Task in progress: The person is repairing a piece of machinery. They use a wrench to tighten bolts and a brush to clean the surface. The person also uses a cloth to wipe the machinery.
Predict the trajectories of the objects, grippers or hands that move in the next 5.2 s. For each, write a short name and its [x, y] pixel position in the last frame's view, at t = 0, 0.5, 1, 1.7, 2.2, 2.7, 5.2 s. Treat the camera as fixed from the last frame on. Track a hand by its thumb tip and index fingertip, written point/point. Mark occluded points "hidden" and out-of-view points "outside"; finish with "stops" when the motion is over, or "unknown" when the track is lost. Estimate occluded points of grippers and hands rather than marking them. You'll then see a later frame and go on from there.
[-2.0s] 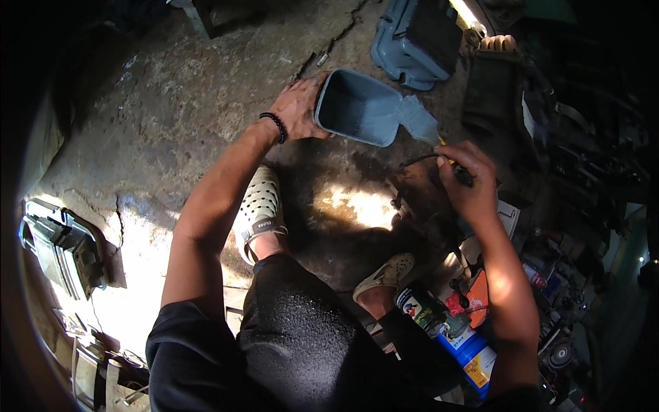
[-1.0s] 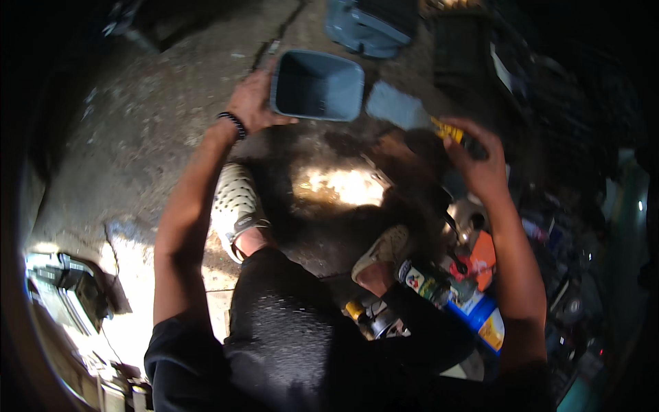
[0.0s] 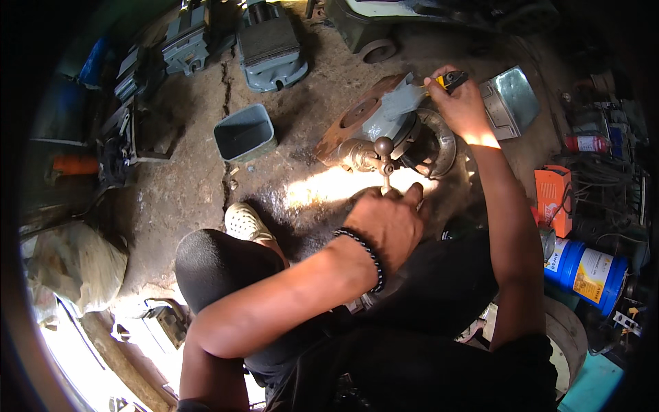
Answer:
yellow-handled paintbrush: [428, 89] [436, 78] [429, 73] [413, 90] [412, 84] [399, 80] hidden
left hand: [405, 237]/[410, 206] [402, 214]/[407, 195] [402, 216]/[399, 207] [401, 219]/[400, 211] [407, 218]/[404, 215] [412, 217]/[405, 212] [354, 141]/[357, 116]
right hand: [424, 81]/[431, 85] [428, 79]/[436, 80] [426, 70]/[432, 68] [407, 90]/[414, 91] [410, 82]/[415, 84] [405, 77]/[411, 75] unknown

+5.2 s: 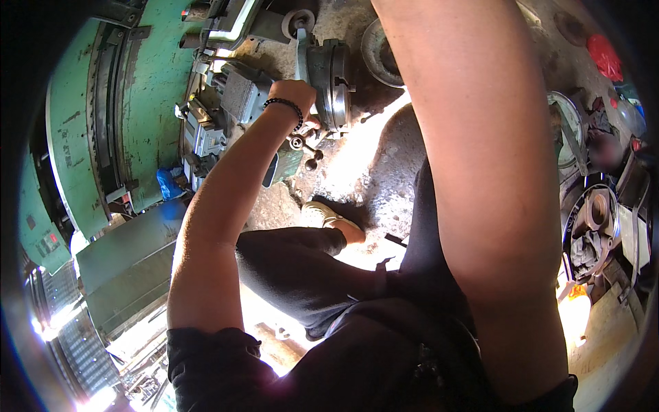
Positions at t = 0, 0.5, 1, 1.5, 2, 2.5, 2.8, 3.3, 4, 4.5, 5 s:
yellow-handled paintbrush: hidden hidden hidden outside [200, 168] [274, 149] [290, 139] [271, 153] stops
stained white rag: hidden hidden hidden hidden hidden hidden hidden [208, 229] [180, 226] [460, 211] [426, 132]
small blue-handled blade tool: hidden hidden hidden hidden hidden hidden hidden hidden hidden [359, 194] [388, 128]
left hand: [314, 118]/[301, 100] [269, 96]/[257, 83] [240, 156]/[241, 157] [328, 201]/[322, 196] [330, 229]/[330, 221] [310, 261]/[318, 236] [286, 250]/[289, 231] [211, 225]/[210, 227] [177, 241]/[176, 237] [390, 228]/[415, 183] [395, 132]/[403, 125]

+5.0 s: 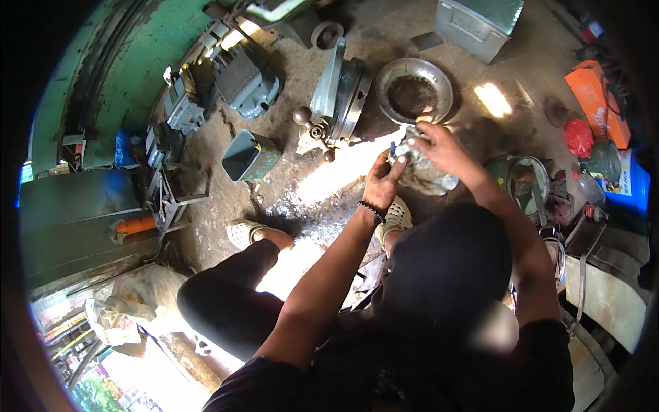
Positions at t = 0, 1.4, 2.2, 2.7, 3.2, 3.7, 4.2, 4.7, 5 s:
stained white rag: [424, 165] [396, 159] [389, 168] [382, 154] [375, 138] [361, 125] stops
left hand: [400, 156]/[404, 154] [381, 160]/[388, 164] [382, 161]/[379, 153] [370, 154]/[375, 154] [355, 142]/[363, 138] [352, 132]/[349, 134] [361, 138]/[347, 130] [349, 134]/[351, 135] [348, 129]/[356, 138]
right hand: [407, 139]/[410, 130] [401, 146]/[400, 134] [392, 162]/[393, 157] [378, 142]/[378, 131] [376, 143]/[362, 126] [359, 123]/[345, 113] [368, 129]/[352, 120] [360, 135]/[347, 119] [365, 131]/[349, 115]

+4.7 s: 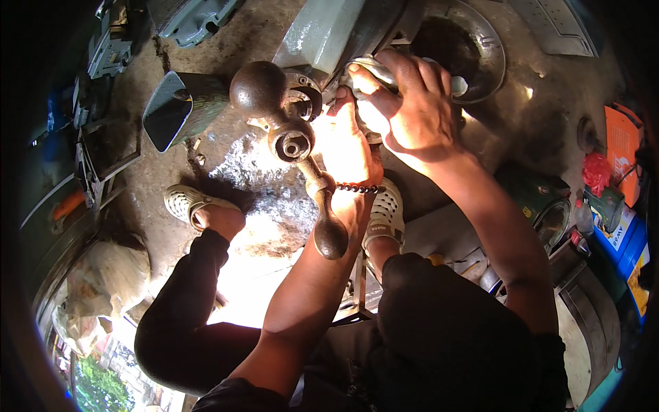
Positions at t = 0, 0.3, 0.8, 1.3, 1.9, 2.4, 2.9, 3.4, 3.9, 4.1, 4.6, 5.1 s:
stained white rag: [375, 84] [374, 83] [370, 89] [363, 96] [394, 106] [374, 154] [392, 161] [413, 162] [423, 188] [428, 201] [364, 143] [346, 108]
left hand: [352, 99]/[352, 98] [354, 94]/[362, 107] [331, 101]/[339, 96] [327, 112]/[322, 100] [318, 121]/[320, 109] [343, 168]/[345, 149] [368, 158]/[372, 152] [387, 159]/[396, 152] [387, 171]/[390, 162] [383, 196]/[409, 174] [350, 152]/[355, 149] [322, 115]/[320, 113]
right hand: [373, 106]/[356, 74] [384, 102]/[362, 67] [364, 110]/[348, 83] [345, 126]/[329, 96] [338, 128]/[327, 107] [381, 169]/[367, 143] [400, 173]/[400, 149] [420, 162]/[423, 148] [430, 168]/[418, 156] [423, 159]/[408, 152] [355, 144]/[354, 127] [344, 113]/[356, 107]

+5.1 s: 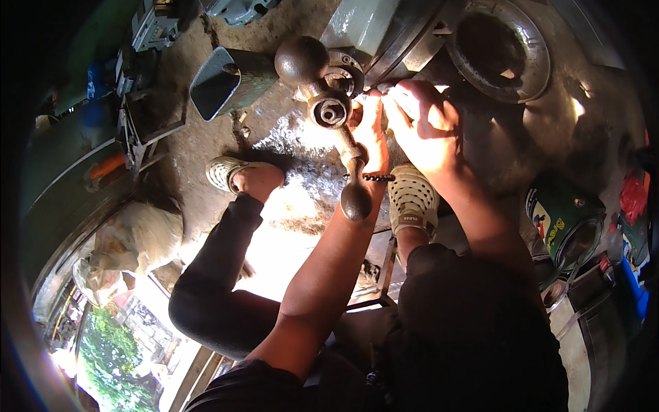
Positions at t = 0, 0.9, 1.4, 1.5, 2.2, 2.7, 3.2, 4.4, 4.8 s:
stained white rag: [389, 93] [391, 85] [387, 86] [385, 83] [386, 83] [381, 87] [389, 86] [397, 131] [409, 142]
left hand: [366, 97]/[365, 95] [362, 93]/[373, 90] [367, 91]/[377, 88] [368, 88]/[376, 85] [364, 84]/[377, 86] [359, 91]/[374, 92] [356, 90]/[373, 88] [374, 122]/[377, 113] [396, 146]/[401, 150]
right hand: [387, 97]/[398, 91] [387, 90]/[405, 83] [389, 91]/[401, 82] [388, 93]/[400, 84] [386, 92]/[399, 89] [383, 96]/[397, 89] [391, 93]/[405, 94] [398, 124]/[410, 120] [415, 127]/[423, 122]

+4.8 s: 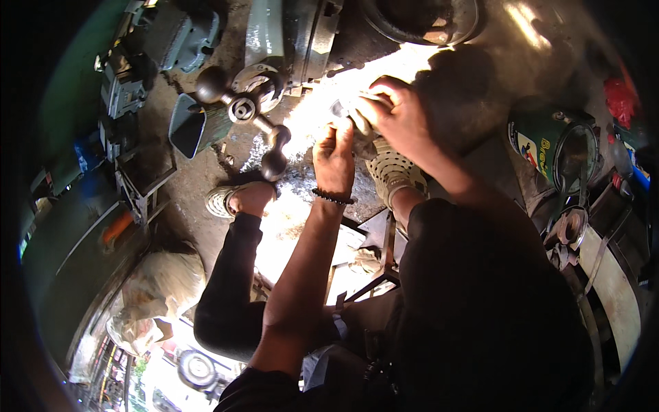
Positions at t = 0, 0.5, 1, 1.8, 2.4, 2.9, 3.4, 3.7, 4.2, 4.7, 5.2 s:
stained white rag: [355, 115] hidden hidden hidden hidden hidden [449, 321] [443, 280] [487, 203] [374, 12] outside
small blue-handled blade tool: hidden hidden hidden hidden hidden hidden [354, 293] [340, 254] [458, 162] [389, 52] hidden
left hand: [346, 123]/[354, 126] [268, 232]/[259, 205] [235, 343]/[208, 318] [213, 287]/[186, 252] [226, 258]/[207, 222] [263, 268]/[245, 227] [381, 322]/[372, 267] [368, 253]/[360, 229] [468, 168]/[466, 123] [384, 73]/[405, 70] [390, 95]/[401, 86]

